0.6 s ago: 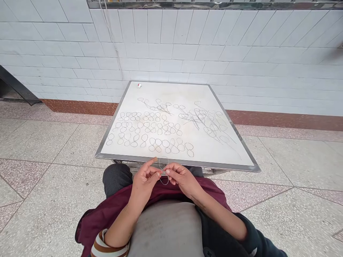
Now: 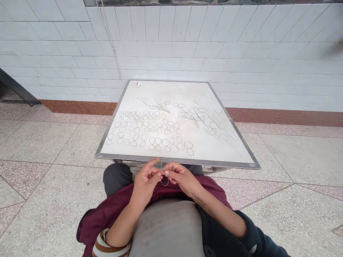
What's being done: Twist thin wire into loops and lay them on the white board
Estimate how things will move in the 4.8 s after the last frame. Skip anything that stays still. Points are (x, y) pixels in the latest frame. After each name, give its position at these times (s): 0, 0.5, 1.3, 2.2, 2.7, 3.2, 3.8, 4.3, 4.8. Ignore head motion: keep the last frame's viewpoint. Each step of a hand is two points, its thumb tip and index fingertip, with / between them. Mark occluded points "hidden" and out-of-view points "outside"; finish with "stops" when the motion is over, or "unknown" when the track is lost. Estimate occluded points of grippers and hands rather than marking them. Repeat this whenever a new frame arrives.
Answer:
thin wire piece: (164, 176) (164, 179) (164, 177) (167, 175) (168, 178) stops
left hand: (162, 172)/(159, 160) (163, 171)/(159, 160) (163, 169)/(156, 158) (164, 172)/(164, 166) (167, 176)/(163, 163) (168, 176)/(167, 163) (170, 177)/(168, 164) (168, 175)/(165, 161) (168, 173)/(163, 161)

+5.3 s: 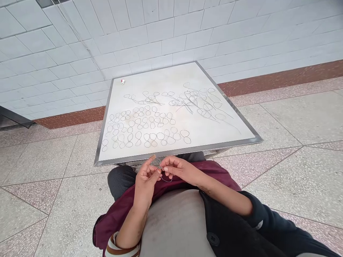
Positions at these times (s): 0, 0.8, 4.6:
left hand: (161, 169)/(155, 157) (158, 162)/(153, 153) unknown
right hand: (164, 168)/(162, 167) (163, 164)/(164, 165) (202, 118)/(200, 120)

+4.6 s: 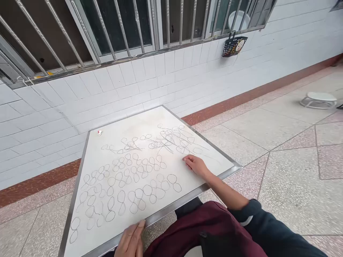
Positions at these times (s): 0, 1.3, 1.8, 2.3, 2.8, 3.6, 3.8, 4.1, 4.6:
thin wire piece: hidden (207, 152) (159, 192) (145, 235) (147, 251) outside outside outside outside
right hand: (184, 159)/(183, 161) (213, 157)/(214, 159) (169, 179)/(170, 180) (154, 233)/(149, 223) (164, 243)/(160, 226) outside outside outside (153, 256)/outside

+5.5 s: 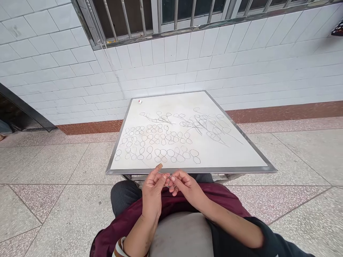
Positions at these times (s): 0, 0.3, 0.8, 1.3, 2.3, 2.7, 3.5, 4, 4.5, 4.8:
thin wire piece: (169, 179) (171, 188) (174, 192) (173, 190) (166, 183) (166, 182) (164, 180) (165, 179) (163, 179) (163, 181)
left hand: (165, 175)/(161, 165) (171, 180)/(159, 164) (176, 185)/(161, 166) (176, 185)/(163, 168) (168, 182)/(157, 166) (165, 180)/(155, 165) (162, 178)/(152, 165) (164, 178)/(155, 165) (159, 176)/(150, 166) (161, 177)/(155, 167)
right hand: (172, 178)/(172, 183) (169, 172)/(168, 172) (163, 179)/(162, 177) (163, 168)/(164, 165) (170, 167)/(174, 170) (169, 166)/(170, 170) (168, 172)/(170, 174) (168, 171)/(170, 173) (166, 175)/(171, 179) (167, 176)/(167, 176)

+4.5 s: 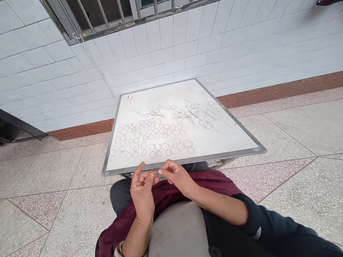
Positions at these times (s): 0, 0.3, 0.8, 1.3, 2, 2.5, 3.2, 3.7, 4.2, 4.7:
left hand: (152, 173)/(143, 163) (153, 173)/(147, 164) (156, 173)/(151, 164) (159, 175)/(155, 167) (160, 175)/(154, 165) (156, 174)/(148, 163) (161, 176)/(153, 163) (161, 177)/(157, 163) (159, 176)/(153, 161) (154, 175)/(149, 166)
right hand: (159, 171)/(164, 173) (159, 171)/(160, 172) (162, 169)/(163, 173) (163, 166)/(162, 169) (162, 166)/(161, 169) (165, 175)/(162, 170) (164, 169)/(164, 171) (165, 174)/(164, 175) (165, 171)/(164, 171) (161, 174)/(163, 173)

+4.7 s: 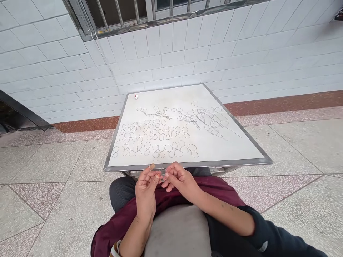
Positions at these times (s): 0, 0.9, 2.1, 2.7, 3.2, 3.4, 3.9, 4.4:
thin wire piece: (161, 176) (165, 179) (164, 182) (166, 182) (165, 184) (168, 187) (167, 190) (168, 195)
left hand: (158, 175)/(153, 166) (162, 179)/(157, 168) (163, 179)/(156, 167) (164, 180)/(158, 169) (165, 183)/(155, 165) (166, 185)/(153, 165) (166, 186)/(159, 166) (170, 190)/(159, 168)
right hand: (165, 174)/(167, 173) (168, 173)/(168, 174) (164, 176)/(165, 178) (165, 175)/(165, 176) (162, 178)/(158, 174) (160, 181)/(156, 186) (162, 177)/(160, 185) (164, 185)/(166, 187)

